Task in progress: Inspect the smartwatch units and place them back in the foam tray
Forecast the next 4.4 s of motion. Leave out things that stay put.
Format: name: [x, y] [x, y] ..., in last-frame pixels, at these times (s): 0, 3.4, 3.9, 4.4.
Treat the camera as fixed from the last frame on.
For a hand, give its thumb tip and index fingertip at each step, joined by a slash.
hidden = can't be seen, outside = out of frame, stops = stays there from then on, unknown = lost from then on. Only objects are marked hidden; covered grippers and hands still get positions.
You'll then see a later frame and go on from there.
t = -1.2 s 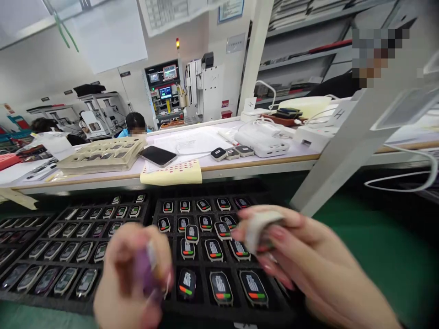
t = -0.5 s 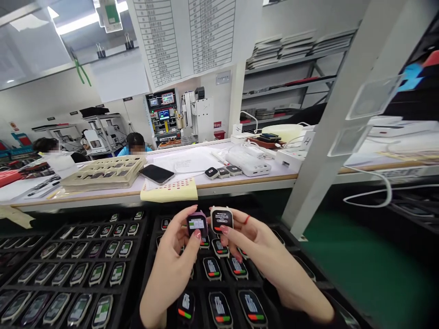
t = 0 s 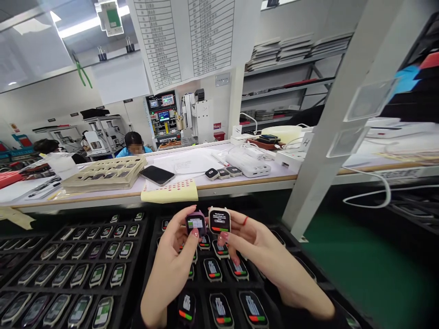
cream smartwatch: [219, 220] [254, 220] [270, 212] [246, 212]
right hand: [216, 226]/[208, 213] [270, 210]/[241, 207] [288, 200]/[249, 208] [261, 204]/[233, 200]

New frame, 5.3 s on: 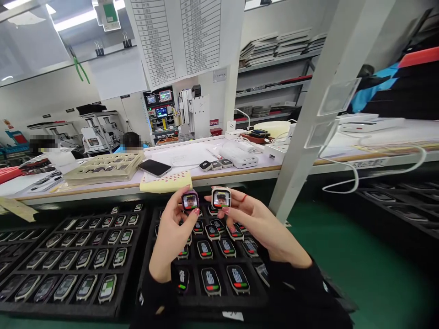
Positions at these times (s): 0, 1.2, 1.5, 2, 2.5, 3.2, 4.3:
purple smartwatch: [190, 201] [196, 206] [193, 207] [187, 206] [169, 218] [189, 216] [190, 215]
cream smartwatch: [221, 198] [221, 201] [220, 201] [230, 195] [232, 209] [231, 207] [226, 210]
left hand: [198, 208]/[188, 187] [202, 212]/[197, 193] [199, 208]/[196, 196] [197, 215]/[186, 192] [174, 225]/[171, 210] [196, 222]/[194, 211] outside
right hand: [220, 204]/[211, 191] [220, 201]/[209, 191] [220, 203]/[210, 193] [227, 205]/[224, 180] [229, 213]/[225, 201] [227, 208]/[228, 207] outside

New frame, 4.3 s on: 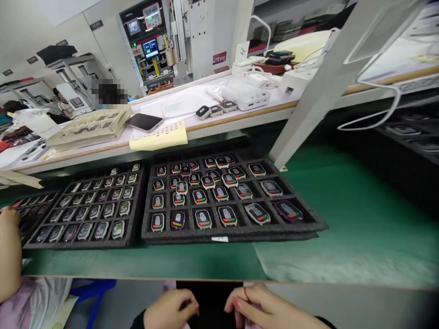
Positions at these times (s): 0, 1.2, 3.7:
right hand: [232, 296]/[227, 317] [264, 305]/[280, 312] outside

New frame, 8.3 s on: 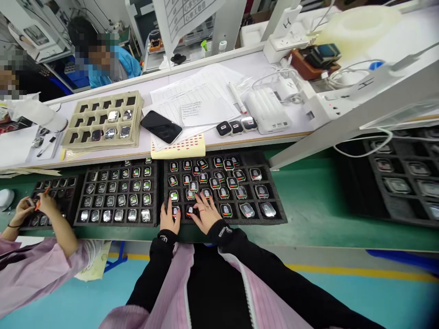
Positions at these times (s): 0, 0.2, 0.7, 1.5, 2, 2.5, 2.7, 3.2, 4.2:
left hand: [177, 210]/[169, 198] [176, 210]/[169, 198] [168, 207]/[162, 198] [166, 206]/[164, 199] [165, 206]/[163, 200] [166, 206]/[164, 200] [166, 206]/[163, 200] [165, 206]/[164, 202] [174, 215]/[165, 205]
right hand: [193, 214]/[194, 210] [203, 212]/[204, 210] [219, 207]/[220, 207] [252, 204]/[257, 205] [267, 217]/[273, 218] [263, 229]/[265, 226] [250, 234]/[250, 230] [233, 236]/[231, 233] [203, 240]/[197, 239]

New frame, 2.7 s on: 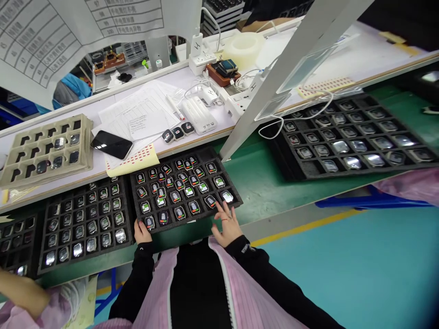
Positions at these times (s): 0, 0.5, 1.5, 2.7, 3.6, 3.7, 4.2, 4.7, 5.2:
left hand: [140, 222]/[138, 217] [140, 222]/[139, 218] [150, 229]/[140, 221] [139, 226]/[140, 219] [139, 225]/[140, 219] [139, 225]/[140, 219] [139, 225]/[139, 219] [139, 225]/[139, 219] [150, 202]/[144, 195]
right hand: [216, 226]/[215, 222] [202, 232]/[200, 230] [178, 245]/[172, 246] [173, 209]/[169, 205] [191, 195]/[188, 179] [195, 195]/[195, 177] [193, 185]/[198, 168] [197, 189]/[202, 171] [193, 196]/[194, 179]

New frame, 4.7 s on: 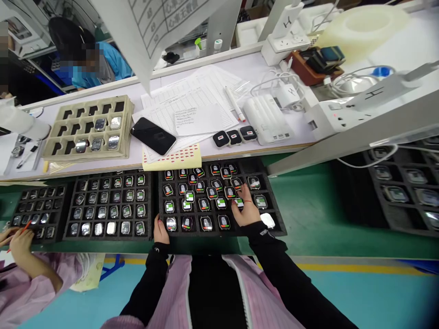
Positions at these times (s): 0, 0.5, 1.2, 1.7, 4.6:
left hand: [159, 221]/[159, 213] [176, 202]/[170, 192] [168, 219]/[159, 208] [172, 227]/[160, 212] [167, 219]/[165, 214]
right hand: [233, 201]/[246, 183] [230, 209]/[236, 191] [205, 241]/[194, 234] [203, 244]/[193, 237] [228, 222]/[239, 205]

